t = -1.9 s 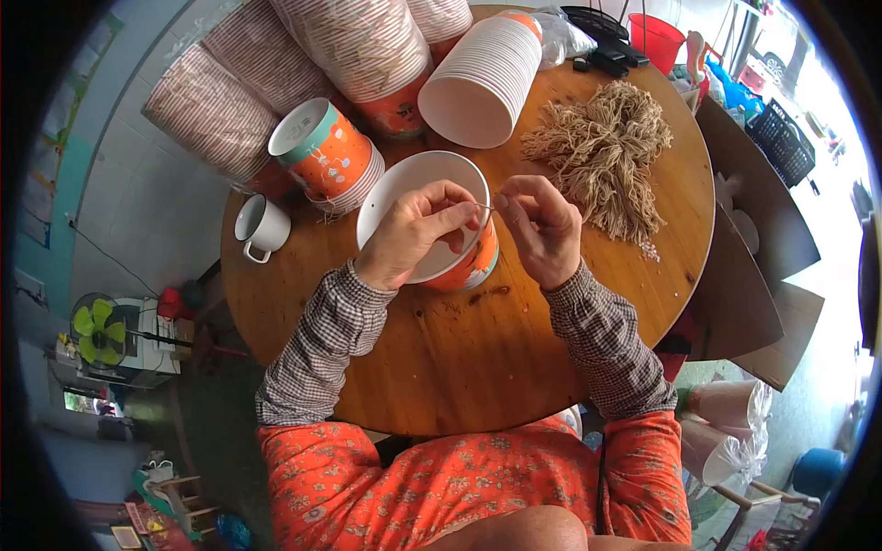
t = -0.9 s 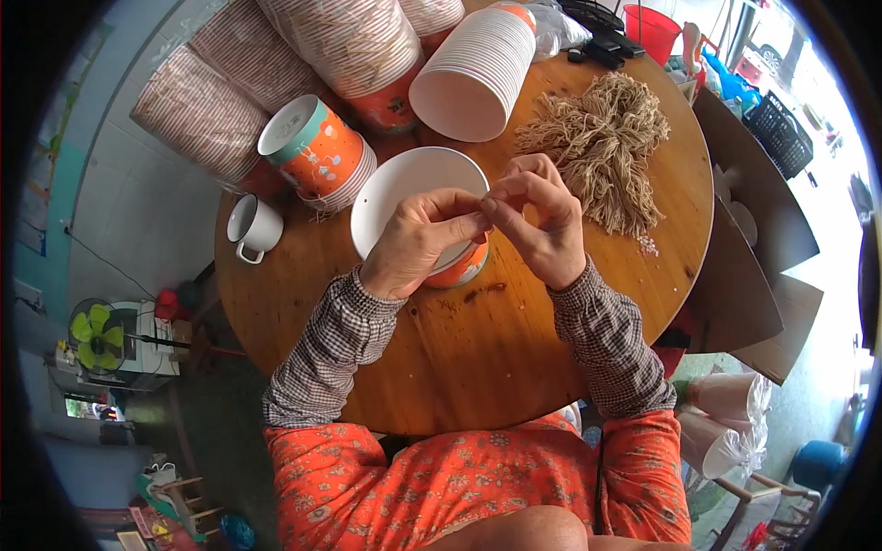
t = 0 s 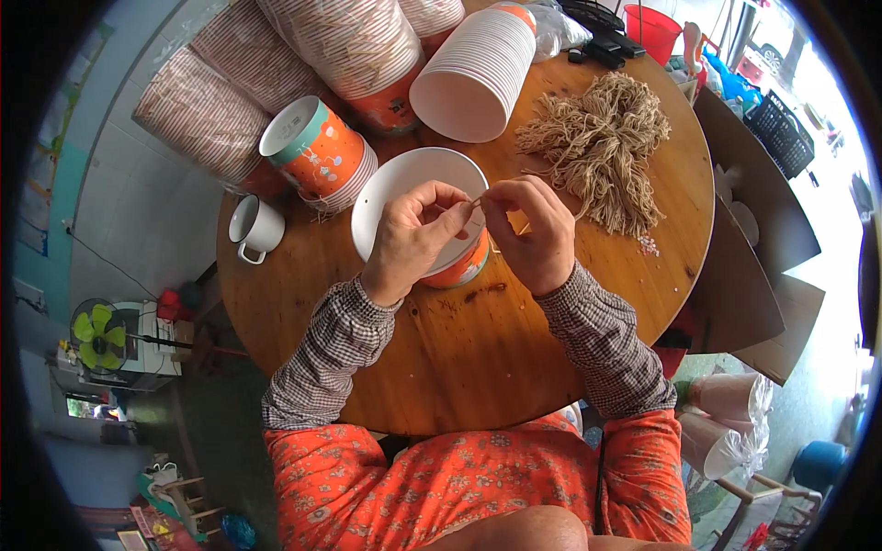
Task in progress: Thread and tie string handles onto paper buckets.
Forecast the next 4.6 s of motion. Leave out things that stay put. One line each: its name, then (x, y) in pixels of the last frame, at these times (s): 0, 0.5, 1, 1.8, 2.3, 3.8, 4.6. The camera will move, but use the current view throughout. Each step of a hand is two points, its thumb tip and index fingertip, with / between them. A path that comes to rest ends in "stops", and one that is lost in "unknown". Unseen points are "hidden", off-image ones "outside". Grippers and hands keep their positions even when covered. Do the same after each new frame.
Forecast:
orange paper bucket: (422, 218) (419, 217) (415, 215) (420, 221) (420, 220) (441, 215) (470, 360)
tan twine string: (477, 202) (470, 204) (475, 204) (483, 209) (488, 214) (551, 209) (471, 335)
left hand: (466, 202)/(468, 205) (463, 202)/(459, 198) (461, 208)/(466, 202) (463, 202)/(470, 206) (461, 222)/(458, 218) (479, 265)/(477, 267) (481, 294)/(493, 249)
right hand: (489, 208)/(493, 197) (482, 213)/(486, 203) (483, 208)/(484, 198) (489, 201)/(492, 190) (499, 190)/(503, 183) (623, 145)/(611, 141) (557, 223)/(520, 256)

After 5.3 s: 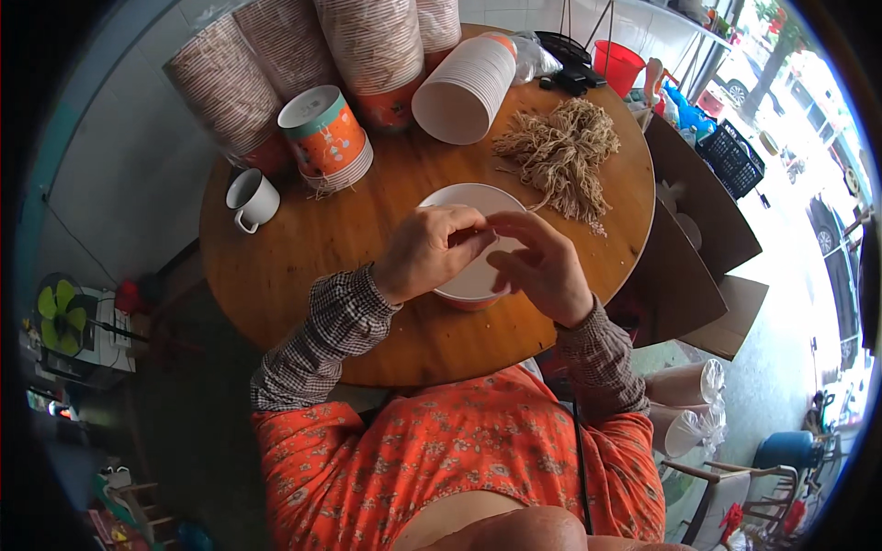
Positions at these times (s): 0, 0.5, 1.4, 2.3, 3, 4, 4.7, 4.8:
orange paper bucket: (473, 248) (469, 242) (473, 235) (402, 210) (383, 223) (385, 223) (392, 221) (392, 219)
tan twine string: (489, 230) (477, 238) (483, 215) (470, 208) (348, 195) (350, 195) (361, 190) (367, 187)
left hand: (489, 238)/(486, 231) (459, 220)/(462, 242) (477, 213)/(471, 203) (425, 273)/(418, 231) (383, 266)/(381, 235) (395, 268)/(394, 225) (411, 266)/(412, 225) (420, 259)/(422, 229)
right hand: (499, 254)/(496, 232) (495, 239)/(494, 236) (494, 217)/(497, 212) (496, 240)/(496, 232) (413, 243)/(421, 232) (419, 248)/(423, 237) (430, 247)/(432, 236) (436, 246)/(439, 236)

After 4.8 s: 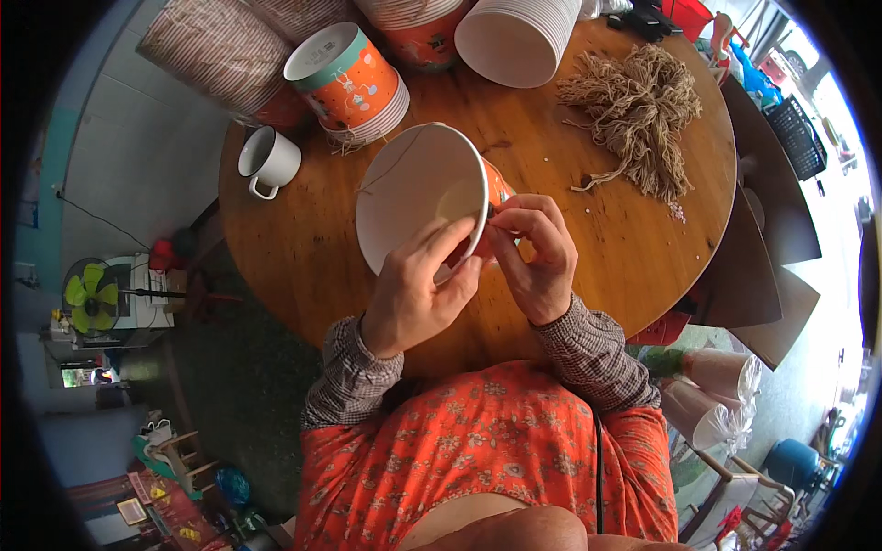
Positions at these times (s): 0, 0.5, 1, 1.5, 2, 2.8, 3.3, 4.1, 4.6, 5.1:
orange paper bucket: (431, 202) (434, 199) (441, 212) (441, 220) (444, 214) (448, 207) (420, 214) (376, 224) (402, 211) (403, 209)
tan twine string: (395, 156) (422, 146) (473, 213) (453, 188) (528, 229) (517, 213) (419, 195) (376, 204) (419, 190) (420, 186)
left hand: (468, 256)/(472, 216) (482, 225)/(480, 219) (485, 238)/(485, 238) (506, 239)/(516, 227) (526, 239)/(531, 236) (492, 227)/(496, 222) (472, 235)/(476, 225) (368, 277)/(359, 261) (393, 249)/(389, 240) (396, 254)/(399, 249)
right hand: (489, 233)/(494, 222) (517, 237)/(518, 225) (512, 214)/(511, 202) (520, 245)/(518, 204) (549, 238)/(556, 203) (567, 198)/(571, 197) (508, 235)/(509, 223) (384, 277)/(380, 264) (419, 261)/(416, 254) (426, 254)/(420, 247)

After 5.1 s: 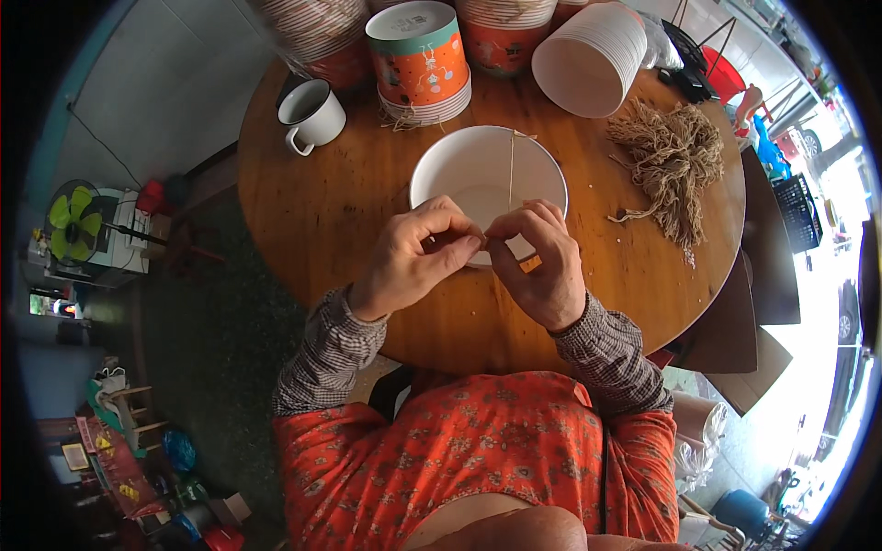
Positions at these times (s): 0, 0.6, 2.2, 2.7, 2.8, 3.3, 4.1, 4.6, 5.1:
orange paper bucket: (488, 196) (492, 200) (530, 197) (514, 169) (516, 163) (410, 8) (417, 42) stops
tan twine string: (511, 179) (506, 188) (599, 176) (512, 248) (504, 233) hidden hidden hidden hidden
orange paper bucket: (576, 76) (576, 76) (576, 76) (576, 76) (576, 76) (576, 76) (576, 76) (576, 76) (557, 67)
left hand: (472, 238)/(473, 234) (480, 229)/(484, 235) (495, 265)/(494, 265) (491, 241)/(503, 227) (484, 222)/(493, 209) (363, 52)/(366, 55) (428, 108)/(424, 96) (430, 109)/(429, 99) (448, 112)/(451, 106)
right hand: (496, 245)/(498, 236) (496, 243)/(497, 235) (623, 175)/(629, 171) (543, 289)/(538, 259) (556, 276)/(555, 253) (563, 266)/(562, 253) (578, 254)/(577, 244) (607, 70)/(617, 63) (597, 64)/(589, 39)

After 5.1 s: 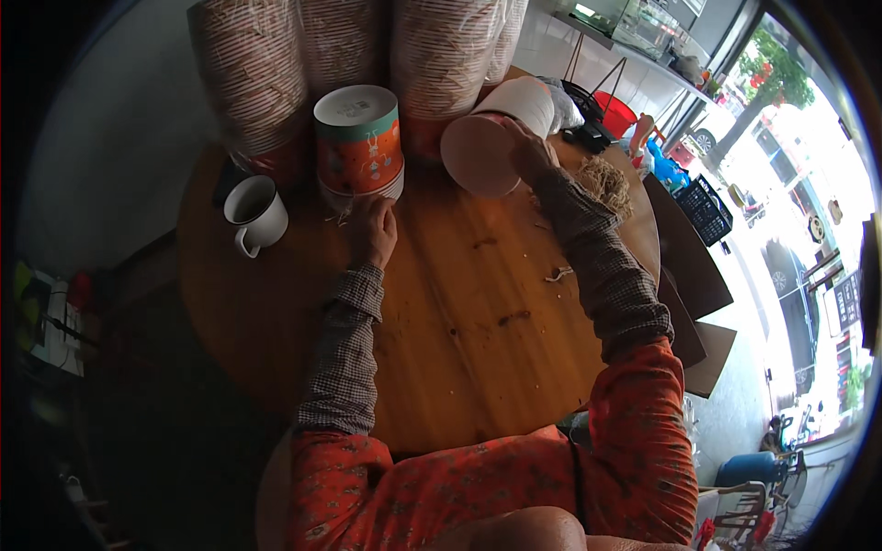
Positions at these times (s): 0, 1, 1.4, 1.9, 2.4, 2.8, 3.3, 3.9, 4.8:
orange paper bucket: (484, 153) (458, 238) stops
tan twine string: hidden hidden hidden (554, 247) (575, 258) (514, 323) (530, 302) (522, 303) (531, 299)
left hand: (387, 208)/(390, 201) (371, 209)/(373, 204) (369, 214)/(371, 209) (370, 216)/(375, 212) (335, 211)/(340, 208) (444, 311)/(480, 330) (520, 341)/(522, 364) (491, 335)/(494, 359) (512, 337)/(509, 333)
right hand: (516, 143)/(507, 121) (557, 276)/(556, 273) (570, 254)/(569, 255) (557, 256)/(558, 253) (546, 287)/(546, 293) (530, 308)/(520, 312) (557, 311)/(550, 305) (516, 345)/(516, 343) (516, 346)/(521, 340)

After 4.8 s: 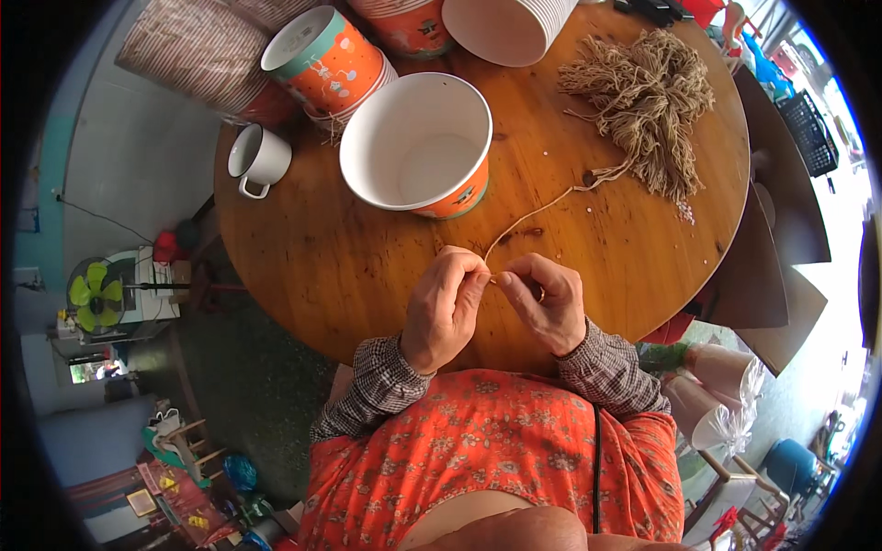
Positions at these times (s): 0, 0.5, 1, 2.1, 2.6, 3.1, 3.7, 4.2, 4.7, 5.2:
orange paper bucket: (418, 146) (418, 146) (398, 151) (404, 182) (403, 182) (397, 188) (380, 205) (388, 201) (388, 202) (395, 198)
tan twine string: (521, 220) (523, 222) (511, 228) (544, 215) (547, 212) (546, 211) (547, 210) (474, 212) (478, 206) (497, 210)
left hand: (483, 272)/(478, 268) (480, 262)/(478, 253) (367, 201)/(363, 189) (413, 228)/(413, 204) (426, 233)/(427, 207) (435, 234)/(438, 212) (440, 221)/(439, 216) (389, 187)/(387, 183) (455, 210)/(464, 194) (465, 201)/(464, 204)
right hand: (497, 282)/(506, 274) (503, 269)/(510, 263) (504, 256)/(508, 253) (447, 229)/(456, 221) (456, 231)/(462, 223) (454, 231)/(457, 220) (456, 222)/(457, 213) (461, 213)/(466, 193) (471, 206)/(465, 196) (535, 220)/(544, 192)

